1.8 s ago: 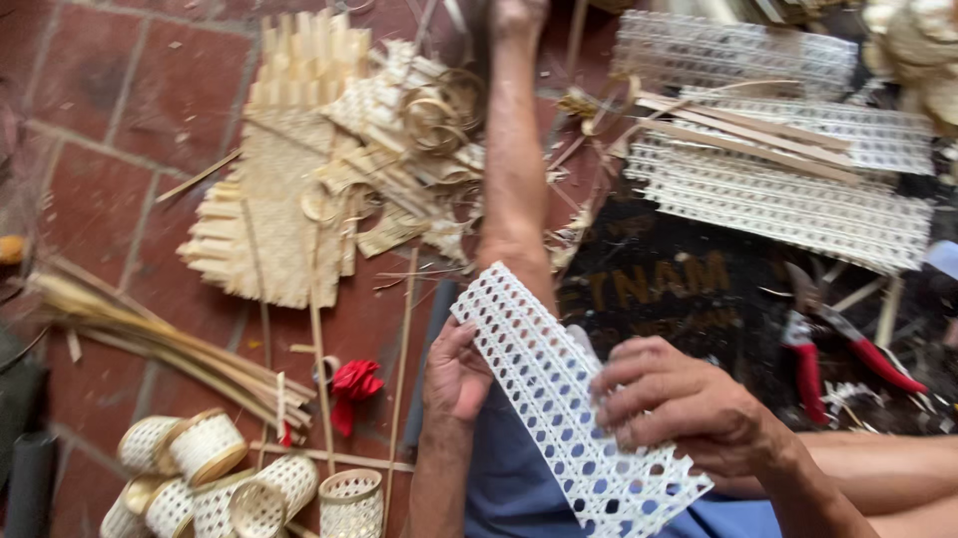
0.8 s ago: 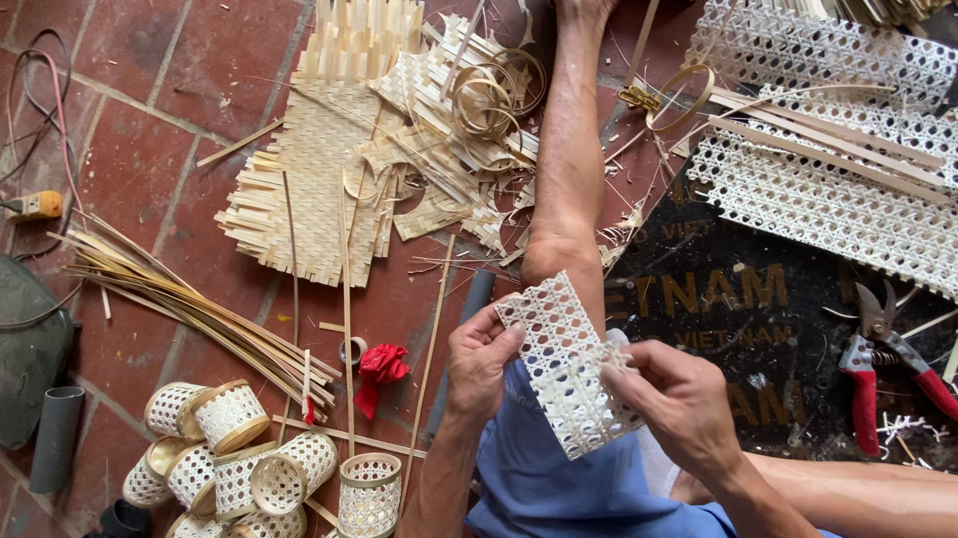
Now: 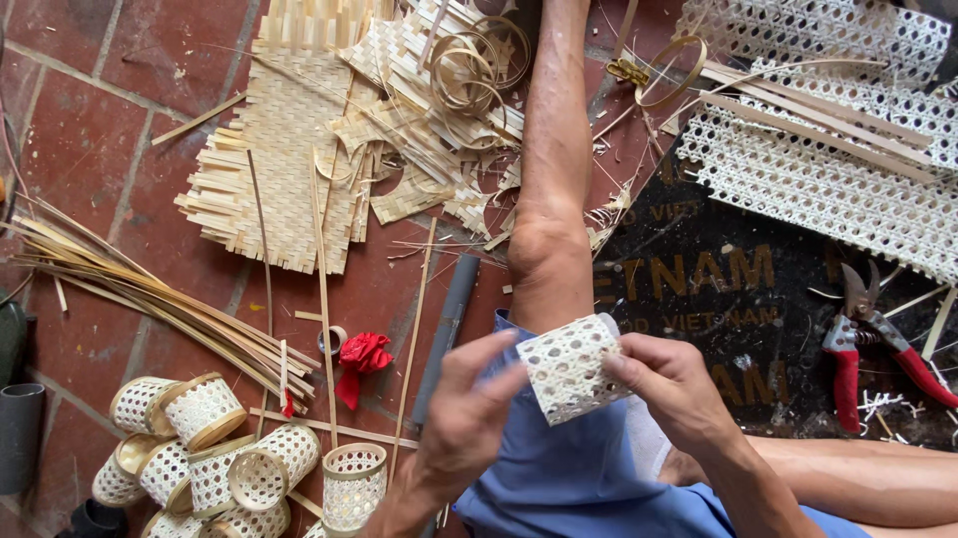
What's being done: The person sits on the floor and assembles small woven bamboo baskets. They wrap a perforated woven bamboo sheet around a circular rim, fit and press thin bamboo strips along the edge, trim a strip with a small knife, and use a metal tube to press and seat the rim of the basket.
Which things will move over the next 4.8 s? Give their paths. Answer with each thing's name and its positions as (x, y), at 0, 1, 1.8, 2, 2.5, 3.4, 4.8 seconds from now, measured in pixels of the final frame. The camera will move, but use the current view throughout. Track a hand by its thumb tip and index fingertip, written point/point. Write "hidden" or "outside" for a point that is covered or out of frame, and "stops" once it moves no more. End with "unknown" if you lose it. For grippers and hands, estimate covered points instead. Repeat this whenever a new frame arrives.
white perforated woven bamboo sheet: (573, 368) (552, 379) (519, 382) (546, 376) (535, 378) (516, 364) (530, 392)
bamboo rim ring: hidden hidden hidden hidden hidden (637, 278) (532, 385)
left hand: (507, 386)/(518, 362) (523, 416)/(536, 403) (537, 455)/(471, 374) (564, 393)/(526, 335) (505, 361)/(495, 336) (544, 411)/(475, 324) (571, 417)/(493, 368)
right hand: (613, 362)/(596, 365) (595, 396)/(586, 387) (557, 411)/(541, 405) (549, 378)/(554, 381) (533, 105)/(539, 111) (681, 267)/(672, 236) (555, 346)/(547, 349)

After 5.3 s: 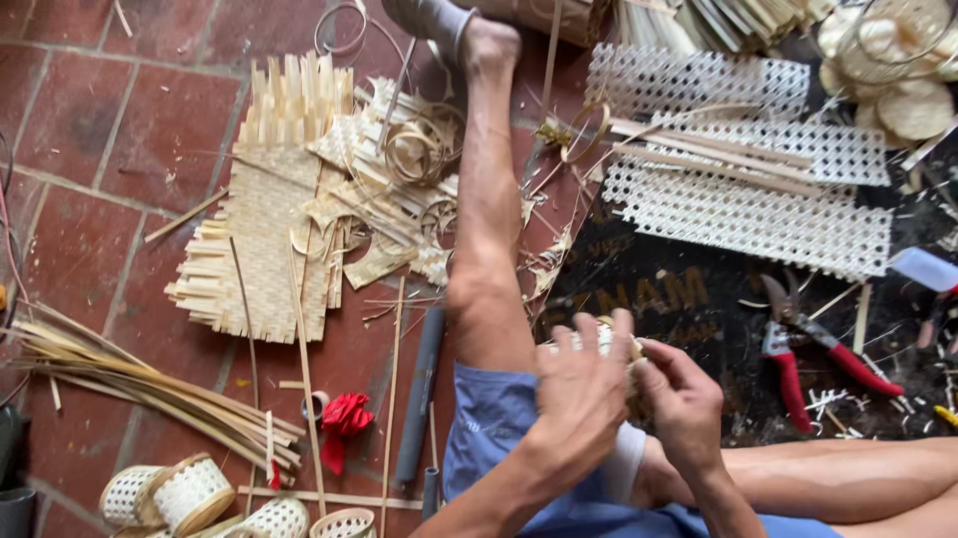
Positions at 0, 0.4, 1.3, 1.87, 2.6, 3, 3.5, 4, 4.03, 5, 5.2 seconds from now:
white perforated woven bamboo sheet: (602, 351) (646, 367) (646, 367) (646, 367) (646, 367) (646, 367) (646, 367) (637, 373) (636, 373) (635, 383) (647, 386)
bamboo rim ring: hidden hidden (481, 210) (680, 390) (651, 335) (646, 336) (640, 357) (635, 338) (634, 338) hidden hidden
left hand: (617, 383)/(614, 306) (648, 314)/(636, 275) (453, 186)/(454, 165) (627, 364)/(627, 333) (624, 345)/(623, 338) (623, 329)/(640, 335) (604, 325)/(606, 309) (601, 338)/(615, 313) (602, 339)/(614, 315) (616, 328)/(612, 331) (615, 325)/(617, 327)
right hand: (637, 365)/(632, 343) (688, 338)/(691, 331) (684, 321)/(663, 324) (701, 365)/(700, 343) (664, 343)/(672, 333) (661, 340)/(661, 337) (676, 348)/(672, 338) (646, 342)/(648, 312) (647, 343)/(649, 316) (636, 330)/(637, 329) (641, 327)/(640, 327)

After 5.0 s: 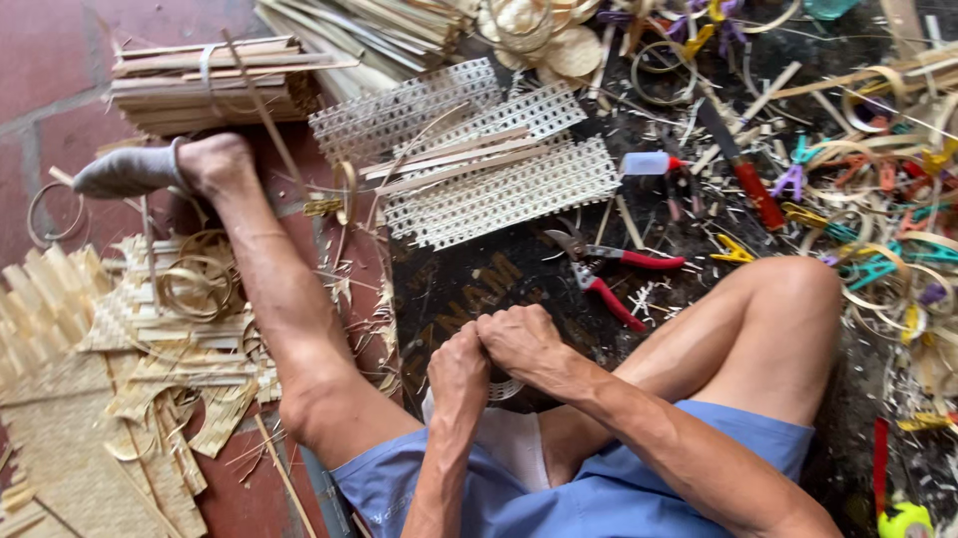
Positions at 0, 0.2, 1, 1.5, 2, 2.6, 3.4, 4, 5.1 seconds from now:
thin bamboo strip: hidden hidden hidden hidden hidden hidden (428, 387) (401, 373) (482, 368)
red-handled pruning shears: (588, 265) (588, 265) (588, 265) (588, 265) (588, 265) (588, 265) (556, 387) (578, 279) (578, 278)
left hand: (475, 337)/(476, 340) (472, 335)/(477, 335) (495, 363)/(464, 322) (454, 356)/(445, 341) (420, 340)/(430, 321) (423, 382)/(421, 358) (487, 373)/(484, 363) (341, 470)/(360, 447) (477, 390)/(482, 370)
right hand: (487, 331)/(489, 328) (486, 328)/(487, 327) (582, 228)/(579, 219) (391, 120)/(414, 130) (504, 192)/(504, 187) (587, 316)/(602, 244) (581, 400)/(551, 337) (589, 290)/(591, 255) (665, 192)/(701, 168)

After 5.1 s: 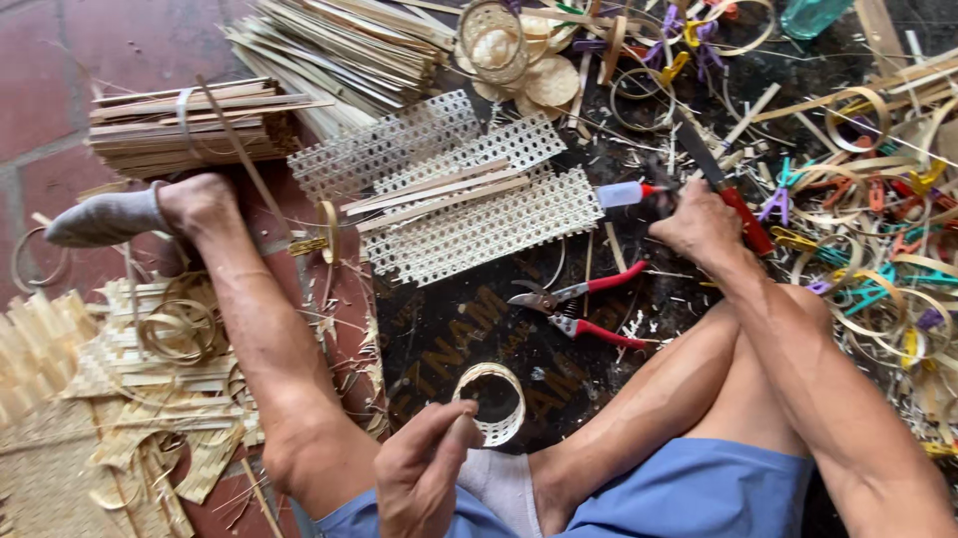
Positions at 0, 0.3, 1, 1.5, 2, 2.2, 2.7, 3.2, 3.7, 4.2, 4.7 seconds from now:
thin bamboo strip: (467, 409) (471, 403) (482, 447) (406, 496) (417, 470) (423, 485) (505, 437) (495, 445) (503, 466) (441, 464) (334, 466)
dark metal pliers: (668, 202) (721, 223) (550, 444) (537, 458) (539, 375) (530, 379) (556, 432) (558, 442) (560, 482) (555, 457) (662, 249)
left hand: (463, 433)/(468, 412) (470, 415)/(480, 399) (494, 453)/(488, 447) (422, 505)/(425, 505) (330, 469)/(277, 462) (502, 462)/(480, 431) (511, 448)/(508, 430) (507, 452)/(500, 442) (501, 477)/(498, 475) (499, 459)/(495, 455) outside/(281, 515)
right hand: (652, 217)/(687, 192) (706, 258)/(714, 241) (601, 465)/(584, 449) (575, 486)/(562, 474) (531, 437)/(550, 420) (533, 441)/(540, 426) (566, 445)/(574, 421) (574, 464)/(583, 441) (594, 506)/(564, 508) (570, 496)/(564, 458) (665, 277)/(685, 268)

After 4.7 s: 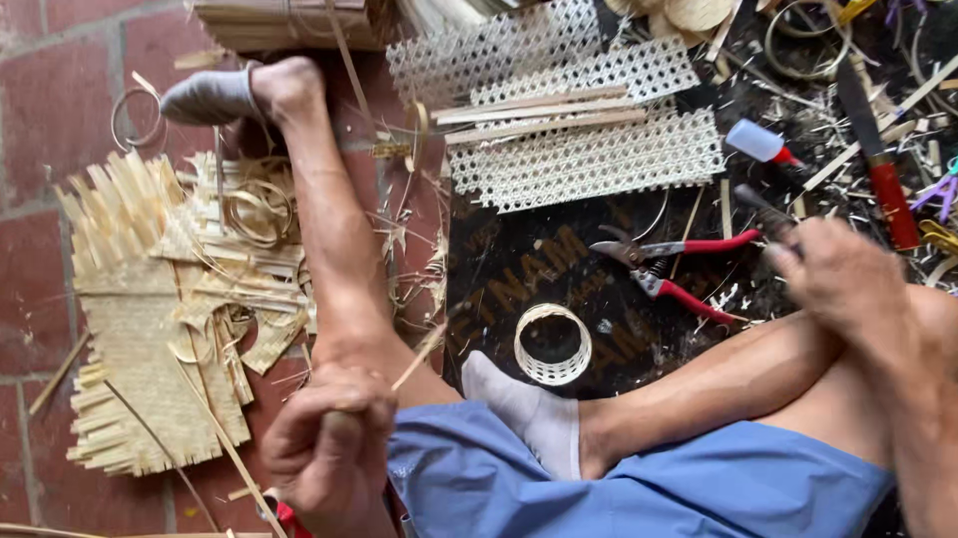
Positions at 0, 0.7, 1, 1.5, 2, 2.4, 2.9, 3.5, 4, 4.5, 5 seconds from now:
white perforated woven bamboo sheet: (552, 344) (552, 344) (561, 350) (580, 337) (572, 328) (569, 335) stops
bamboo rim ring: (551, 338) (551, 338) (560, 341) (578, 325) (570, 322) (568, 329) stops
thin bamboo strip: (413, 365) (601, 369) (698, 340) (732, 377) (587, 415) (565, 318) stops
dark metal pliers: (774, 220) (790, 231) stops
left hand: (336, 426)/(359, 398) (453, 361)/(479, 349) (532, 349)/(520, 333) (573, 320)/(589, 293) (468, 417)/(479, 405) (565, 414)/(579, 401) (569, 384)/(575, 368) (559, 376)/(563, 378) (561, 391)/(566, 372) (551, 390)/(564, 371) (548, 395)/(557, 375)
right hand: (768, 251)/(794, 245) (733, 369)/(704, 338) (895, 405)/(856, 373) (893, 365)/(860, 362) (752, 320)/(723, 333) (618, 399)/(620, 384) (614, 391)/(611, 374) (608, 396)/(608, 382) (605, 398)/(602, 384) (600, 397)/(598, 381) (573, 372)/(573, 364)

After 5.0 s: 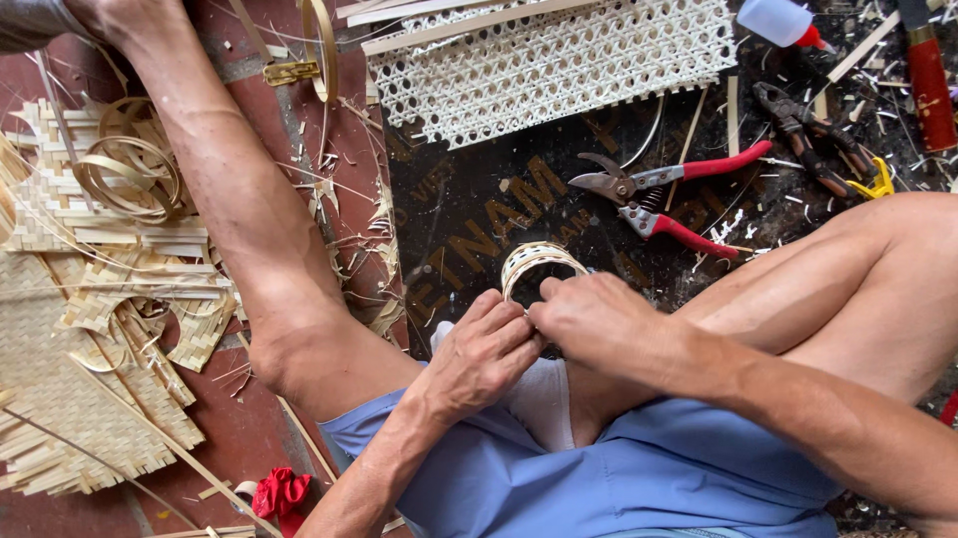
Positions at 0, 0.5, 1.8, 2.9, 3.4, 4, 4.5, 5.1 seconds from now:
white perforated woven bamboo sheet: (542, 284) (541, 293) (556, 298) (548, 287) (542, 299) (543, 302) (556, 310) (561, 320)
bamboo rim ring: (542, 287) (544, 297) (545, 291) (546, 282) (540, 295) (543, 299) (559, 313) (567, 333)
thin bamboo strip: (540, 262) (540, 280) (526, 285) (543, 256) (536, 269) (539, 272) (556, 296) (568, 330)
left hand: (530, 361)/(539, 339) (533, 370)/(545, 338) (548, 367)/(562, 338) (550, 351)/(558, 322) (532, 363)/(547, 337) (534, 372)/(548, 339) (549, 387)/(553, 360) (559, 411)/(558, 381)
right hand: (555, 327)/(555, 317) (589, 340)/(585, 336) (542, 277)/(545, 272) (590, 310)/(588, 276) (583, 333)/(584, 326) (589, 344)/(591, 333) (606, 353)/(591, 334) (626, 380)/(607, 352)

